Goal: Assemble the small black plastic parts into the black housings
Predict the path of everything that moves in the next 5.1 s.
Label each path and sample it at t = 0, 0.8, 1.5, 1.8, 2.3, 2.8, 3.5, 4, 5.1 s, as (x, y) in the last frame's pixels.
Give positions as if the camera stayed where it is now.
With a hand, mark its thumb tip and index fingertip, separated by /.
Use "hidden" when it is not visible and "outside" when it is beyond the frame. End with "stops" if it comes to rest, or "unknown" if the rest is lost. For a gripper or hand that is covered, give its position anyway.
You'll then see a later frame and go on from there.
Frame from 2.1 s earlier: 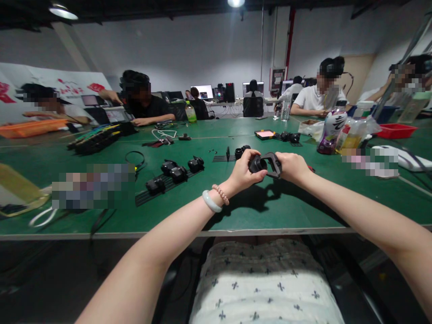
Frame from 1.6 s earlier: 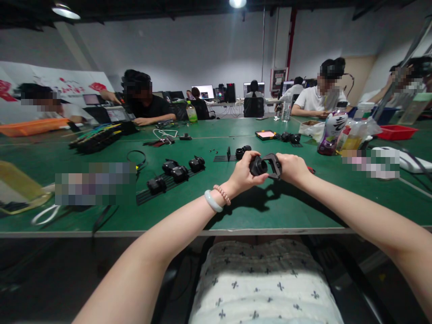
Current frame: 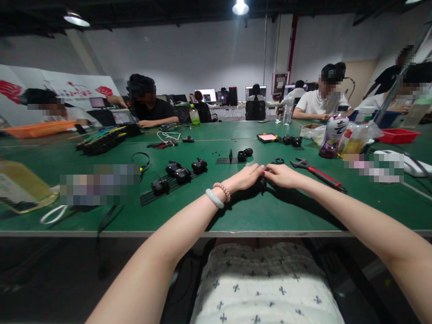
black housing assembled on slotted bracket: (261, 182) (262, 183) (261, 182) (261, 183) (260, 181) (262, 181) (264, 184) (264, 184) (244, 166)
left hand: (264, 168)/(261, 177) (260, 173)/(257, 179) (258, 176)/(256, 180) (258, 177)/(256, 181) (261, 163)/(258, 173) (273, 192)/(278, 170) (269, 193)/(272, 184) (269, 193)/(271, 185) (250, 169)/(248, 168)
right hand: (264, 172)/(266, 174) (266, 188)/(265, 186) (266, 188)/(266, 186) (267, 188)/(266, 187) (270, 184)/(260, 177) (276, 167)/(273, 164) (273, 172)/(272, 166) stops

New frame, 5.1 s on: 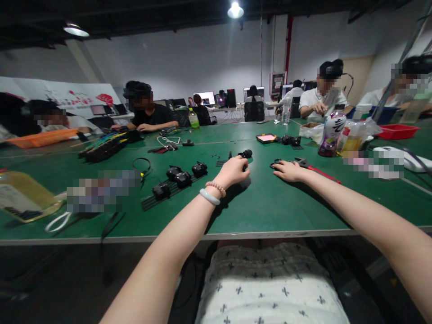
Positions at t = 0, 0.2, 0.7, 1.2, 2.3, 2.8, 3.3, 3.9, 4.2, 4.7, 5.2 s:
black housing assembled on slotted bracket: (244, 167) hidden hidden hidden (208, 169) stops
black slotted bracket with upright tab: (223, 161) (223, 161) (223, 161) (223, 161) (232, 162) (235, 163) (250, 169) (271, 178) (267, 176) stops
left hand: (250, 170)/(248, 169) (236, 164)/(234, 164) (223, 167)/(219, 164) (220, 167)/(218, 163) (233, 162)/(235, 160) (234, 163)/(233, 158) (250, 166)/(249, 166) (278, 188)/(279, 167) (266, 167)/(266, 153) (258, 140)/(255, 132) (260, 145)/(257, 142)

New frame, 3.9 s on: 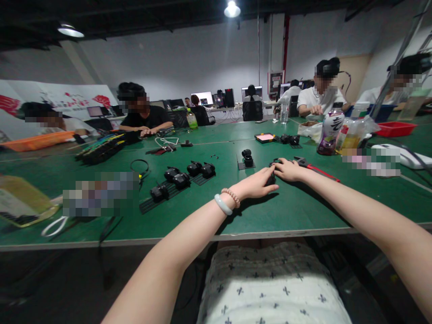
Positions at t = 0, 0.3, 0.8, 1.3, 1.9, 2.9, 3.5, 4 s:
black slotted bracket with upright tab: (270, 178) (266, 176) (266, 176) (266, 176) (260, 173) (256, 179) (260, 180) (260, 182)
small black cylindrical module: (246, 153) (246, 153) (250, 152) (252, 151) (258, 140) (260, 171) (261, 175) (261, 177)
left hand: (278, 188)/(279, 167) (265, 166)/(265, 152) (257, 140)/(254, 132) (259, 144)/(256, 142) (266, 146)/(262, 136) (255, 178)/(259, 167) (259, 181)/(262, 171) (259, 183)/(261, 172)
right hand: (273, 172)/(272, 165) (275, 168)/(272, 158) (264, 168)/(260, 158) (261, 171)/(259, 159) (257, 168)/(255, 162) (261, 186)/(253, 164) (259, 187)/(255, 161) (260, 190)/(254, 162)

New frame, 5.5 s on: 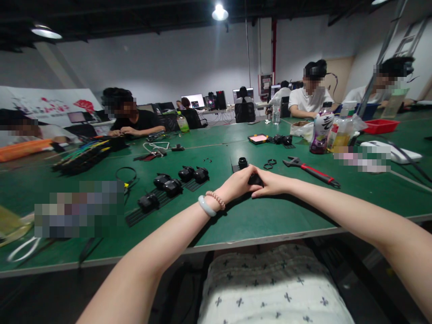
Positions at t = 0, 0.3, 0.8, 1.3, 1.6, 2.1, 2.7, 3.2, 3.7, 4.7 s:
black plastic ring: (267, 167) (267, 167) (267, 167) (267, 167) (263, 169) (256, 173) (253, 176) stops
left hand: (261, 189)/(257, 176) (264, 189)/(256, 169) (263, 188)/(259, 168) (257, 183)/(248, 178) (258, 184)/(248, 178) stops
right hand: (255, 198)/(247, 172) (253, 201)/(247, 166) (257, 197)/(250, 169) (261, 179)/(265, 168) (260, 178)/(261, 173) (259, 176)/(253, 173) (261, 180)/(250, 176) (256, 184)/(248, 179) stops

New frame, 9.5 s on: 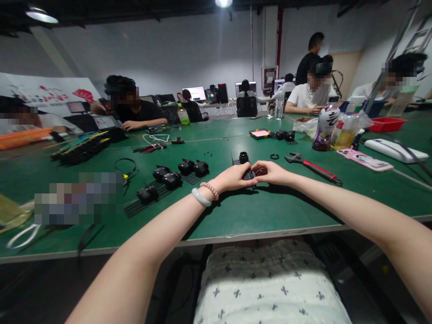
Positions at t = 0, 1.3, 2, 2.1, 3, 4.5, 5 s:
left hand: (258, 183)/(252, 175) (258, 183)/(252, 175) (258, 184)/(251, 175) (258, 183)/(251, 175) (258, 183)/(251, 175) (257, 185)/(256, 164) (257, 184)/(255, 161)

